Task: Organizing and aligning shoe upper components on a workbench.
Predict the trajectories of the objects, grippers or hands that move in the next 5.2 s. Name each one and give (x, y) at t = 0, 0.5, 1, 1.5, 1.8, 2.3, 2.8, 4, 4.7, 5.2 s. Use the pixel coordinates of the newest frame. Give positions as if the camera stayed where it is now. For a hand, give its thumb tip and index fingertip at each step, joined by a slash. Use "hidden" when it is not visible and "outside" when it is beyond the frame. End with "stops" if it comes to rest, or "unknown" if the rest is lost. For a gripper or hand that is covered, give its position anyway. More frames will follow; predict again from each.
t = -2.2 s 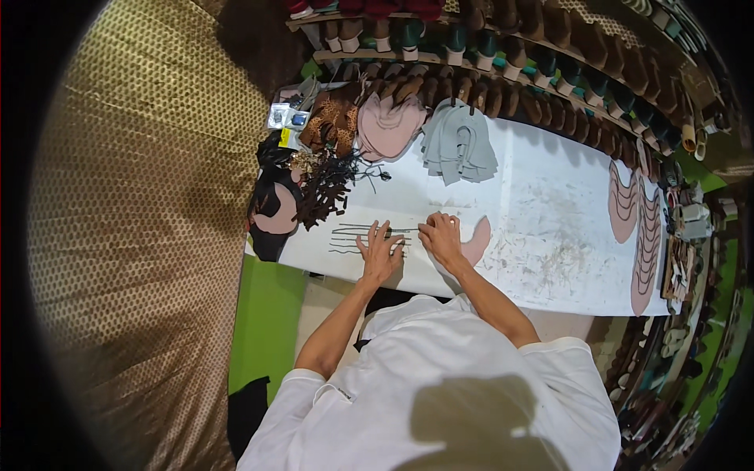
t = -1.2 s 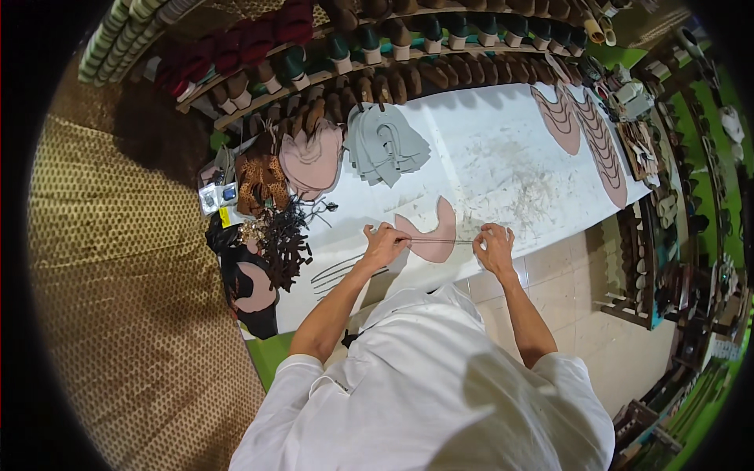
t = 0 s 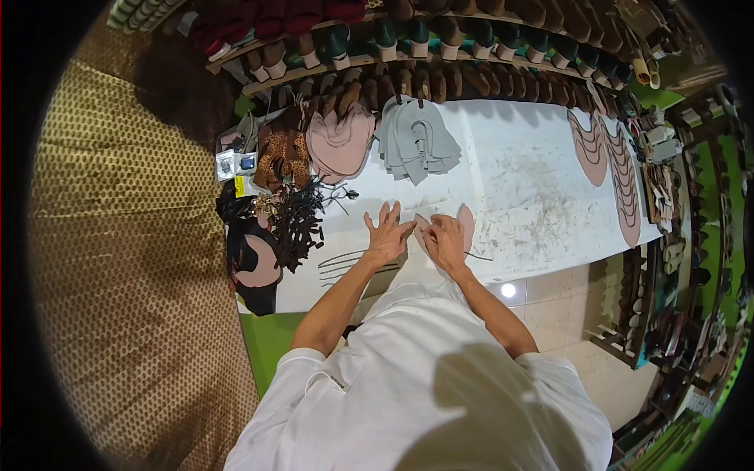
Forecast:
pink U-shaped shoe upper: (443, 250) (434, 237) (437, 237) (440, 238) (447, 238) (451, 242) (452, 242) (452, 241) (454, 240) (456, 247)
thin black trim strip: (461, 250) (455, 241) (456, 242) (456, 240) (446, 234) stops
left hand: (401, 240)/(413, 224) (400, 240)/(415, 226) (401, 241)/(415, 226) (401, 240)/(421, 218) (400, 240)/(420, 218) (399, 238)/(419, 217) (401, 235)/(419, 217) (408, 239)/(427, 226) stops
right hand: (425, 237)/(426, 233) (426, 219)/(429, 219) (426, 220)/(428, 218) (428, 220)/(430, 218) (439, 232)/(441, 229) (438, 233)/(441, 233) (436, 233)/(440, 234) (431, 236)/(436, 236) (433, 237)/(436, 236) (438, 241)/(442, 237)

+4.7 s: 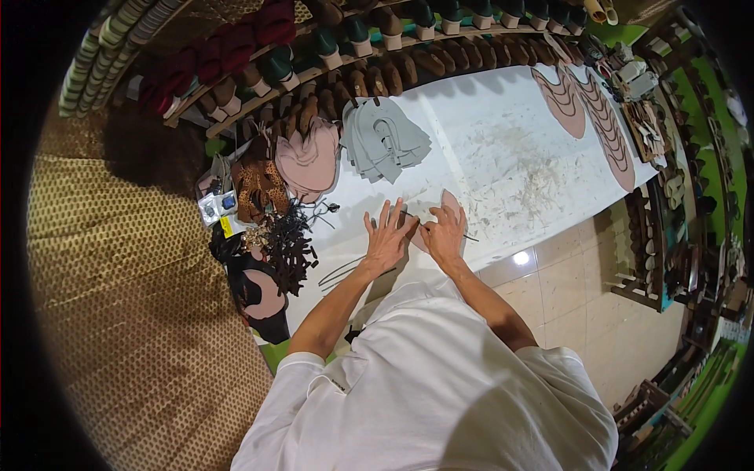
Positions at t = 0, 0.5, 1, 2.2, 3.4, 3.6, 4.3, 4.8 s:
pink U-shaped shoe upper: (424, 239) (428, 241) (426, 240) (434, 242) (438, 241) stops
left hand: (401, 238)/(415, 218) (402, 242)/(418, 223) (402, 240)/(417, 222) (412, 244)/(422, 224) (421, 248)/(427, 227) (421, 249)/(431, 227) (427, 243)/(428, 228) (428, 248)/(430, 225)
right hand: (422, 230)/(426, 228) (428, 232)/(431, 228) (426, 231)/(429, 230) (439, 237)/(440, 227) (438, 227)/(442, 224) (439, 228)/(441, 224) (446, 224)/(448, 218) (445, 221)/(449, 220)

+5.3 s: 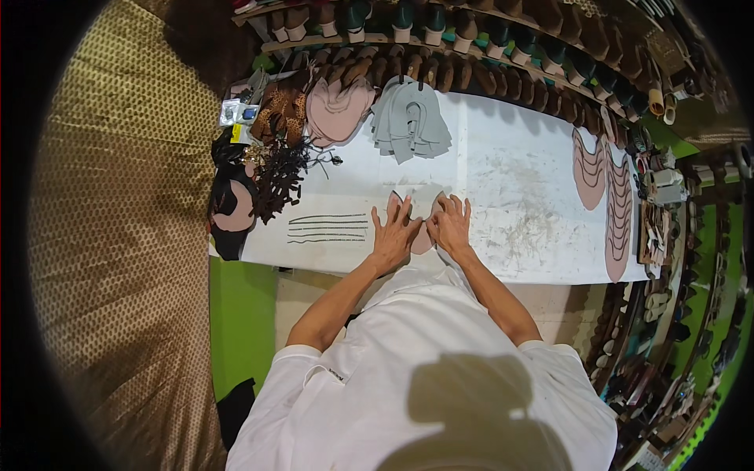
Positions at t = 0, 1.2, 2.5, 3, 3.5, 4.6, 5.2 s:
right hand: (430, 222)/(435, 223) (434, 220)/(438, 220) (439, 217)/(443, 217) (436, 212)/(439, 212) (437, 215)/(441, 211) (442, 201)/(444, 197) (437, 199)/(439, 196)

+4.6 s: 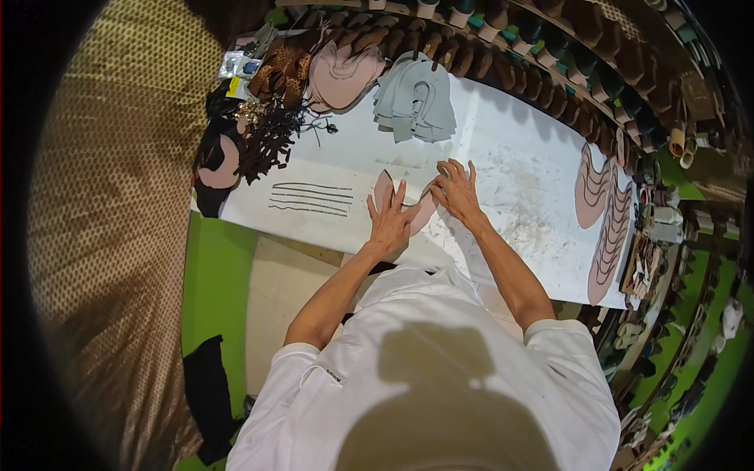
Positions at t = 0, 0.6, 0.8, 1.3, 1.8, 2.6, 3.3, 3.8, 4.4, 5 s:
left hand: (404, 226)/(418, 208) (406, 224)/(421, 200) (408, 221)/(420, 203) (408, 221)/(424, 197) stops

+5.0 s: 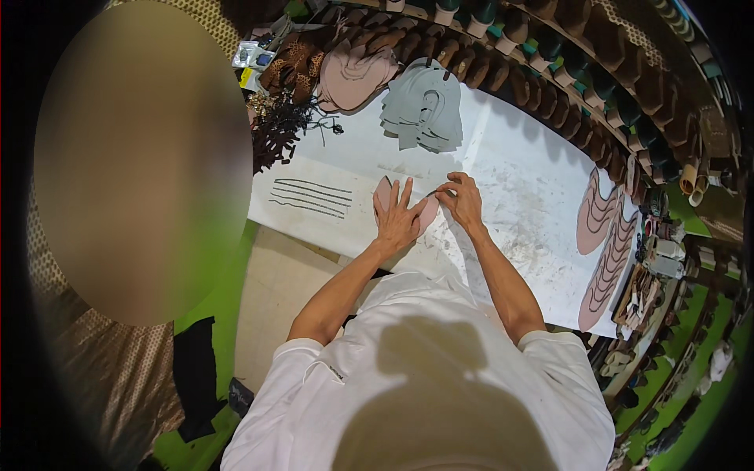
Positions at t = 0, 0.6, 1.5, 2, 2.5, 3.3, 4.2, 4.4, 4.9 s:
pink U-shaped shoe upper: (423, 219) hidden hidden (422, 219) (406, 228) stops
thin black trim strip: (419, 203) (419, 202) (419, 201) (420, 207) (407, 214) stops
right hand: (439, 194)/(441, 189) (438, 193)/(441, 189) (441, 200)/(436, 191) (438, 206)/(435, 193) (424, 221)/(418, 208) (426, 215)/(423, 206) (423, 223)/(418, 217) (420, 218)/(419, 214) (419, 214)/(419, 210)

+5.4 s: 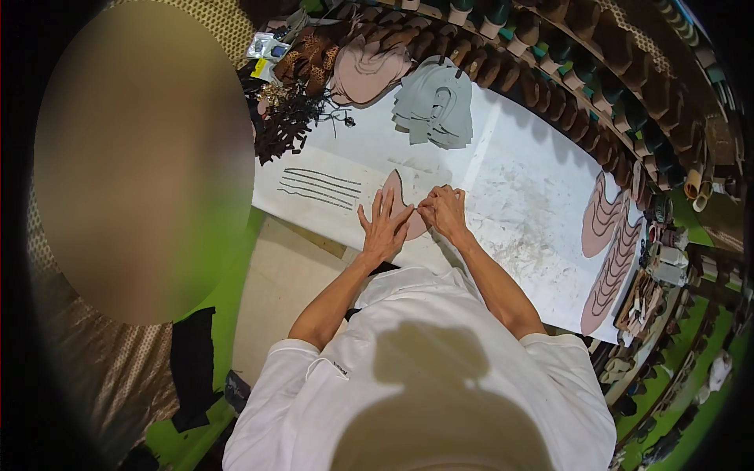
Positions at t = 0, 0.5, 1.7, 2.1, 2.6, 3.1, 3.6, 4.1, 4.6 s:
pink U-shaped shoe upper: (415, 224) (410, 223) (408, 223) (407, 223) (407, 221) (406, 222) (408, 221) (409, 219) (436, 217)
thin black trim strip: (416, 208) (411, 207) (408, 206) (409, 205) (409, 204) (408, 203) (412, 207) (413, 207) (435, 207)
left hand: (407, 226)/(411, 207) (402, 223)/(402, 207) (394, 213)/(400, 197) unknown
right hand: (421, 210)/(422, 208) (415, 208)/(418, 208) (413, 204)/(415, 206) (411, 201)/(415, 204) (412, 201)/(416, 203) (409, 202)/(416, 206) (447, 207)/(456, 209) (443, 214)/(446, 218) (470, 215)/(473, 217)

